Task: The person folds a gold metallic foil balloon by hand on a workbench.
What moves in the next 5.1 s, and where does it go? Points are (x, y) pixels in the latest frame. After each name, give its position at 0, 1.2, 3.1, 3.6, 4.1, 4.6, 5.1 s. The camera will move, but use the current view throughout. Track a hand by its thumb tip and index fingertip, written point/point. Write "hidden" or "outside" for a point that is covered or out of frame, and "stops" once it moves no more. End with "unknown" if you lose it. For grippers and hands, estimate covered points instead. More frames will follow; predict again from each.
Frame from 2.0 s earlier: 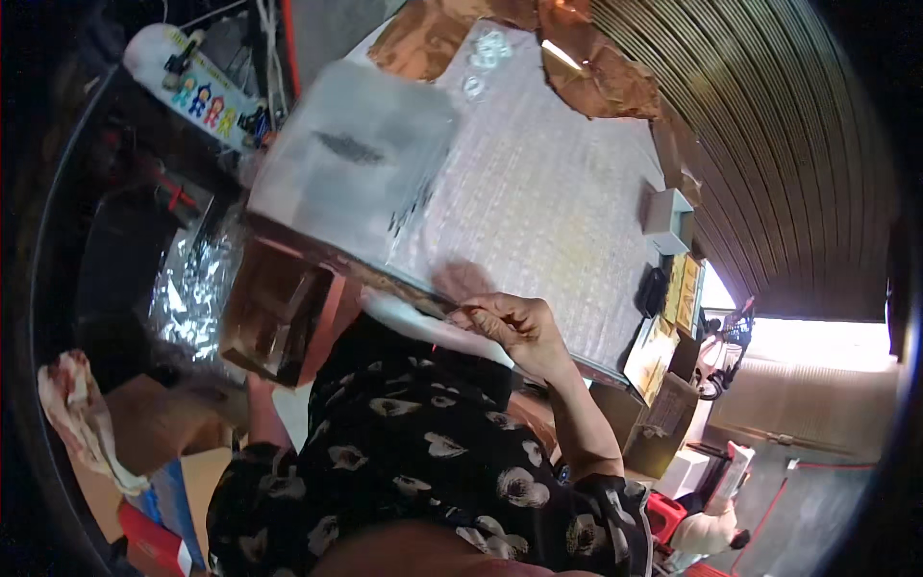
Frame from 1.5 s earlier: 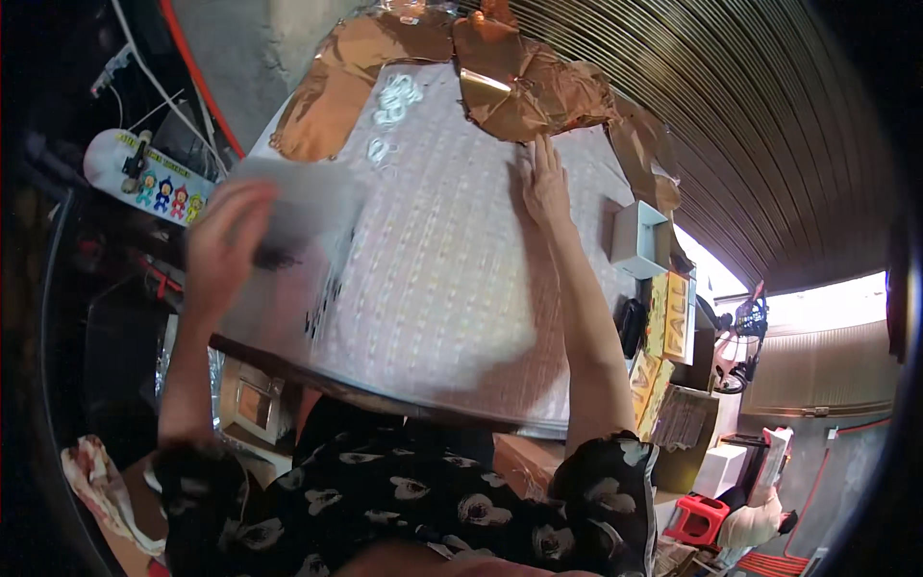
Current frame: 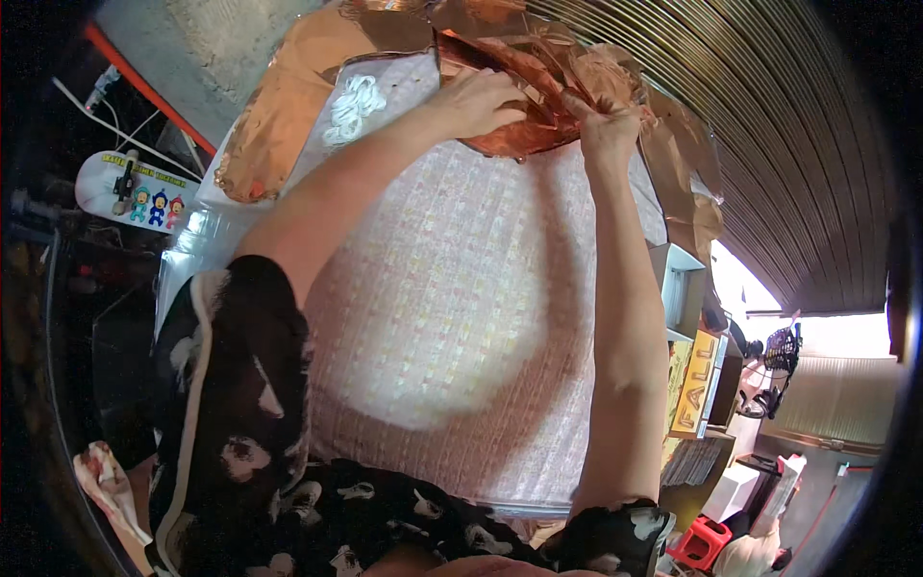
gold foil letter A balloon: (531, 94) (429, 352) (322, 369) stops
gold foil letter balloon: (288, 101) (288, 101) (286, 104) (291, 117) (287, 123) (289, 124) (307, 63)
left hand: (518, 109)/(514, 96) (381, 205)/(374, 176) (267, 172)/(267, 162) (274, 147)/(273, 148) (258, 177)/(261, 164) (265, 141)/(271, 141) (280, 107)/(284, 98)
right hand: (565, 96)/(572, 94) (441, 386)/(459, 330) (318, 133)/(314, 121) (302, 149)/(284, 137) (300, 125)/(293, 129) (303, 135)/(290, 128) (336, 2)/(352, 1)

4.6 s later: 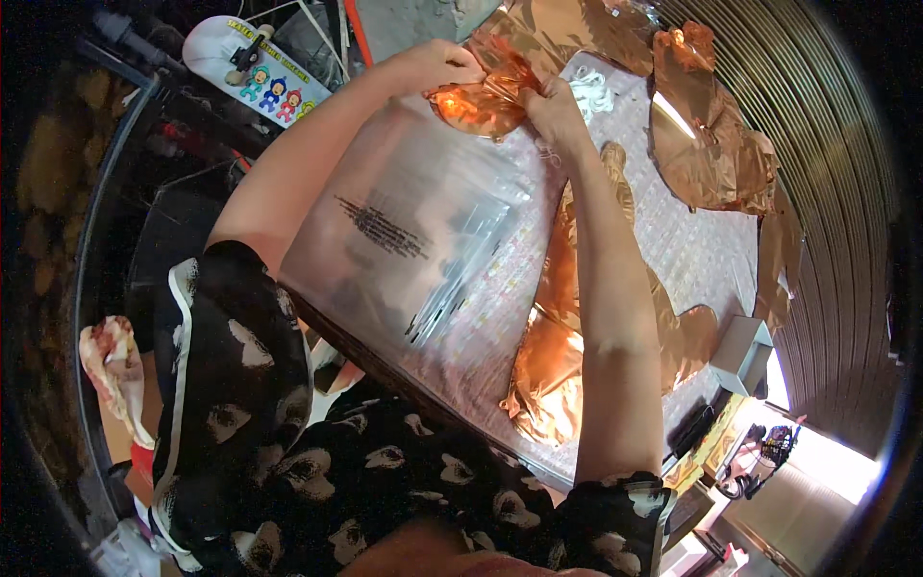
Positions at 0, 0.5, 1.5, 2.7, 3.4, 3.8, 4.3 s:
gold foil letter A balloon: (555, 332) (555, 332) (586, 353) (551, 334) stops
gold foil letter balloon: (505, 75) (556, 33) (721, 383) (635, 322) (612, 324) stops
left hand: (479, 80)/(477, 81) (529, 61)/(530, 54) (631, 229)/(615, 212) (655, 216)/(652, 198) (641, 212)/(639, 187) (577, 265)/(584, 230) (574, 272)/(575, 229)
right hand: (517, 93)/(503, 79) outside/(613, 4) (721, 425)/(744, 399) (600, 422)/(605, 392) (610, 368)/(637, 333) (617, 351)/(640, 320) (625, 338)/(646, 309)

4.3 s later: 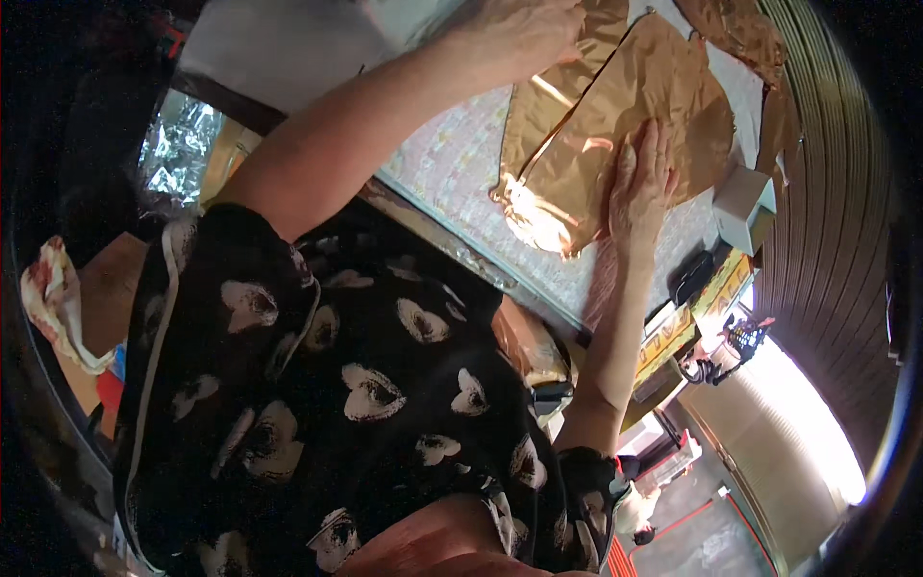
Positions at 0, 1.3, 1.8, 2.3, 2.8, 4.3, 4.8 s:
gold foil letter balloon: (620, 130) (628, 127) (626, 125) (622, 136) (622, 124) (597, 119) (598, 116)
left hand: (576, 54)/(579, 12) (598, 106)/(603, 83) (606, 52)/(595, 38) (653, 38)/(632, 4) (663, 43)/(627, 5) (648, 27)/(636, 9) (618, 108)/(630, 94)
right hand: (628, 151)/(652, 127) (615, 154)/(646, 131) (615, 153)/(646, 131) (617, 152)/(647, 130) (613, 149)/(645, 128) (602, 149)/(639, 124) (599, 148)/(640, 128)

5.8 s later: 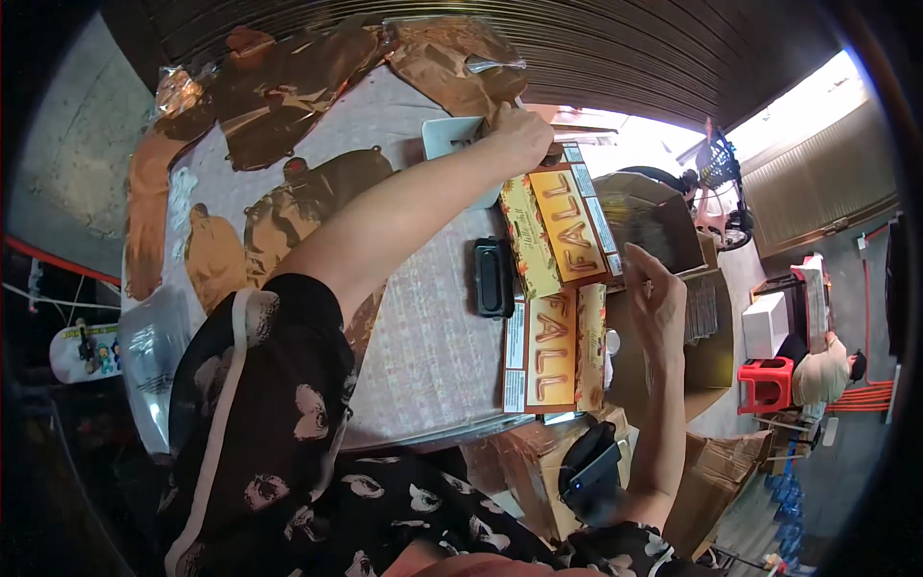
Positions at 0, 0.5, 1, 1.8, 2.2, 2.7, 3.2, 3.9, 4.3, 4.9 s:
gold foil letter balloon: (461, 69) (464, 67) (476, 76) (457, 54) outside (384, 80) (472, 265) (356, 248) (337, 266) (358, 280)
left hand: (532, 142)/(529, 144) (515, 150)/(517, 142) (523, 123)/(490, 107) outside outside (208, 186)/(262, 255) (287, 209)/(320, 206) (287, 189)/(279, 172) (240, 265)/(238, 251) (257, 301)/(256, 287)
right hand: (628, 265)/(629, 246) (599, 191)/(604, 172) (559, 149)/(575, 126) (505, 113)/(507, 111) (473, 52)/(511, 17) (386, 77)/(393, 52) (430, 428)/(415, 391) (347, 394)/(329, 385) (349, 399)/(330, 385) (327, 313)/(305, 276)

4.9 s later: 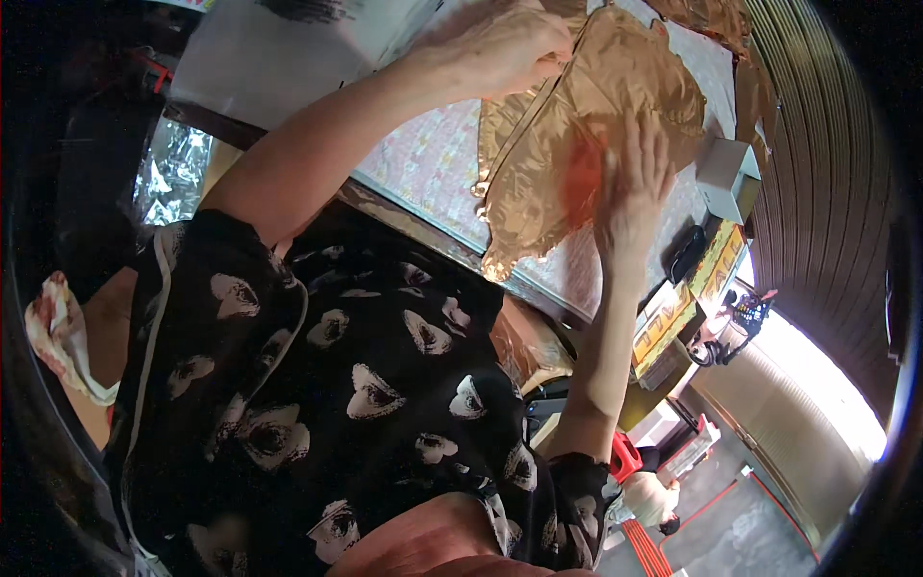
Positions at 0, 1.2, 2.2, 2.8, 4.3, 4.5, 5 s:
gold foil letter A balloon: (500, 130) (500, 130) (500, 130) (500, 130) (500, 130) (500, 130) (558, 48)
gold foil letter balloon: (591, 137) (598, 119) (589, 116) (583, 115) (591, 111) (590, 111) (597, 116)
left hand: (556, 67)/(561, 56) (550, 110)/(567, 88) (560, 29)/(552, 15) (617, 28)/(590, 6) (600, 22)/(590, 10) (607, 12)/outside (527, 54)/(477, 8)
right hand: (609, 156)/(629, 117) (587, 129)/(612, 105) (583, 126)/(609, 106) (579, 124)/(607, 102) (584, 127)/(610, 104) (582, 125)/(608, 102) (575, 117)/(605, 100)

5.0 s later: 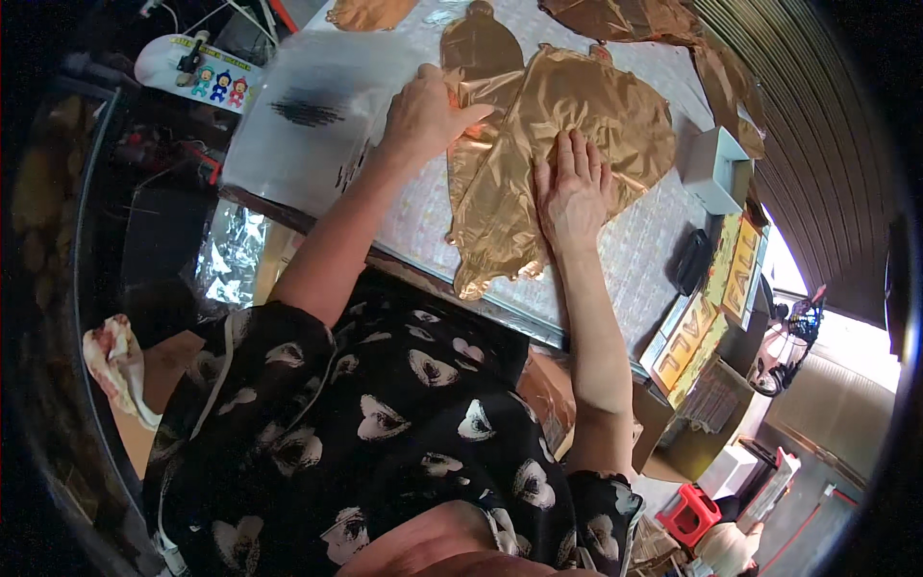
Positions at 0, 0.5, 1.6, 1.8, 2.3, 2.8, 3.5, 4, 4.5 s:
gold foil letter A balloon: (476, 101) (495, 93) (532, 113) (547, 100) (543, 106) (528, 131) (529, 124) (533, 114) (536, 106)
gold foil letter balloon: (562, 151) (566, 156) (567, 154) (566, 155) (569, 157) (570, 165) (570, 174) (560, 165) (559, 172)
left hand: (485, 115)/(439, 89) (509, 98)/(472, 79) (512, 107)/(523, 82) (518, 116)/(536, 87) (522, 120)/(545, 93) (533, 130)/(557, 104) (536, 153)/(556, 106) unknown
right hand: (542, 159)/(567, 135) (533, 157)/(552, 129) (533, 160)/(553, 134) (533, 161)/(552, 137) (534, 162)/(553, 141) (495, 218)/(494, 185) (484, 244)/(467, 216) (474, 236)/(459, 193) (560, 141)/(569, 109)

